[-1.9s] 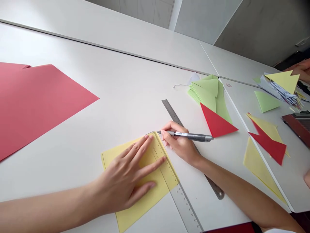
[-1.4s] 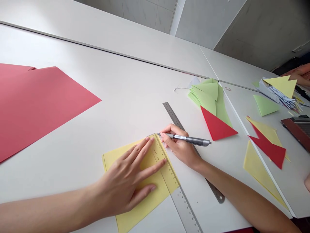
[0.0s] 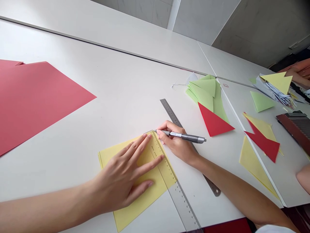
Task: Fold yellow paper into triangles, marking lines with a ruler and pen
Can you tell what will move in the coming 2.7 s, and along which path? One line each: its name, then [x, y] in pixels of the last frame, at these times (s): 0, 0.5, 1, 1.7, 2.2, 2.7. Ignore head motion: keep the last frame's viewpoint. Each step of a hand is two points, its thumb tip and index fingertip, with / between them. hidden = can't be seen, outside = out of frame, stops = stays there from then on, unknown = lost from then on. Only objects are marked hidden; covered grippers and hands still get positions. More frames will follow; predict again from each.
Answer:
grey and black pen: [180, 135] [182, 133] [188, 136] [217, 176] [235, 201] outside
clear plastic ruler: [175, 188] [179, 193] [181, 189] [182, 189] [182, 189] [182, 186]
folded yellow paper square: [136, 179] [138, 176] [140, 172] [140, 174] [140, 173] [140, 179]
left hand: [149, 175]/[165, 157] [152, 176]/[168, 158] [154, 173]/[170, 159] [158, 181]/[172, 159] [157, 180]/[171, 158] [155, 173]/[166, 150]
right hand: [158, 132]/[159, 137] [159, 131]/[164, 137] [166, 140]/[173, 146] [188, 178]/[194, 185] [198, 177]/[190, 176] outside

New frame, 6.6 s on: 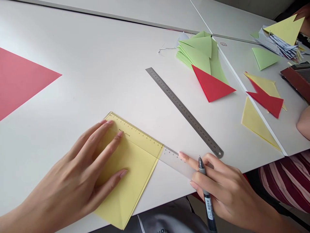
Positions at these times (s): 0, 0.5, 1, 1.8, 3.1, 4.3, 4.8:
grey and black pen: [207, 194] [207, 196] [207, 197] [205, 177] [154, 115] [148, 105] [148, 105]
clear plastic ruler: [160, 151] [160, 151] [160, 151] [175, 130] [179, 125] stops
folded yellow paper square: hidden hidden [122, 167] [114, 181] [117, 182] outside outside
right hand: [201, 178]/[197, 186] [200, 178]/[196, 186] [199, 178]/[194, 185] [201, 162]/[201, 171] [138, 107]/[139, 105] [304, 60]/[297, 59] unknown

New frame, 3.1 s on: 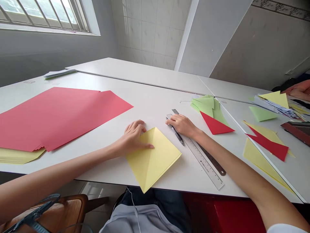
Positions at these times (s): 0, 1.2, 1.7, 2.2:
grey and black pen: [176, 132] [174, 124] stops
folded yellow paper square: [153, 159] [284, 103] [302, 117] outside
right hand: [167, 125]/[168, 125] [280, 113]/[279, 113] unknown

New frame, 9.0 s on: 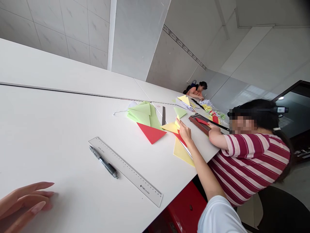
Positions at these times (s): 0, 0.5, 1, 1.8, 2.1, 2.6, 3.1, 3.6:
clear plastic ruler: [126, 170] [126, 170] [126, 170] [126, 170] [126, 170] [139, 167] [156, 178] [113, 232]
folded yellow paper triangle: [172, 127] [170, 127] [141, 138] [85, 177] [73, 206] [71, 211] outside outside
right hand: [174, 128]/[175, 125] [171, 129]/[173, 126] [148, 128]/[145, 132] [106, 170]/[114, 176] [101, 180]/[113, 185] [152, 189]/[147, 169] [182, 210]/[173, 191] outside/[151, 223]

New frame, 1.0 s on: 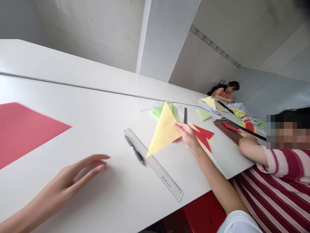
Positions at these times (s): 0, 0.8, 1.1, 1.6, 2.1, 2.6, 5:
clear plastic ruler: [154, 164] [154, 164] [154, 164] [161, 157] [176, 171] [141, 202] [135, 196]
folded yellow paper triangle: [164, 131] [124, 154] [116, 172] [113, 176] [116, 204] [118, 211] [111, 213]
left hand: [105, 165]/[109, 161] [119, 168]/[107, 188] [116, 165]/[113, 180] [108, 172]/[101, 176] [109, 211]/[117, 178] [118, 232]/[114, 192] outside/[129, 206]
right hand: [172, 123]/[168, 127] [138, 151]/[142, 158] [134, 159]/[141, 166] [171, 179]/[168, 160] [200, 208]/[192, 186] [184, 225]/[171, 206] [175, 220]/[164, 202]

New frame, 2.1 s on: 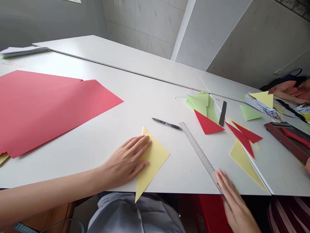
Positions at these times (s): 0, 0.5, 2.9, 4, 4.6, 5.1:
clear plastic ruler: [202, 157] [168, 167] [166, 160] [166, 157] [170, 159] [188, 146]
folded yellow paper triangle: [152, 160] [153, 165] [149, 164] [152, 161] [153, 160] [139, 147]
left hand: [147, 162]/[154, 143] [152, 178]/[151, 151] [142, 178]/[162, 165] [141, 169]/[163, 163] [152, 191]/[155, 154] [136, 144]/[133, 149]
right hand: [223, 198]/[219, 176] [206, 201]/[196, 181] [197, 193]/[189, 176] [196, 192]/[188, 174] [201, 190]/[195, 170] [210, 184]/[206, 169]

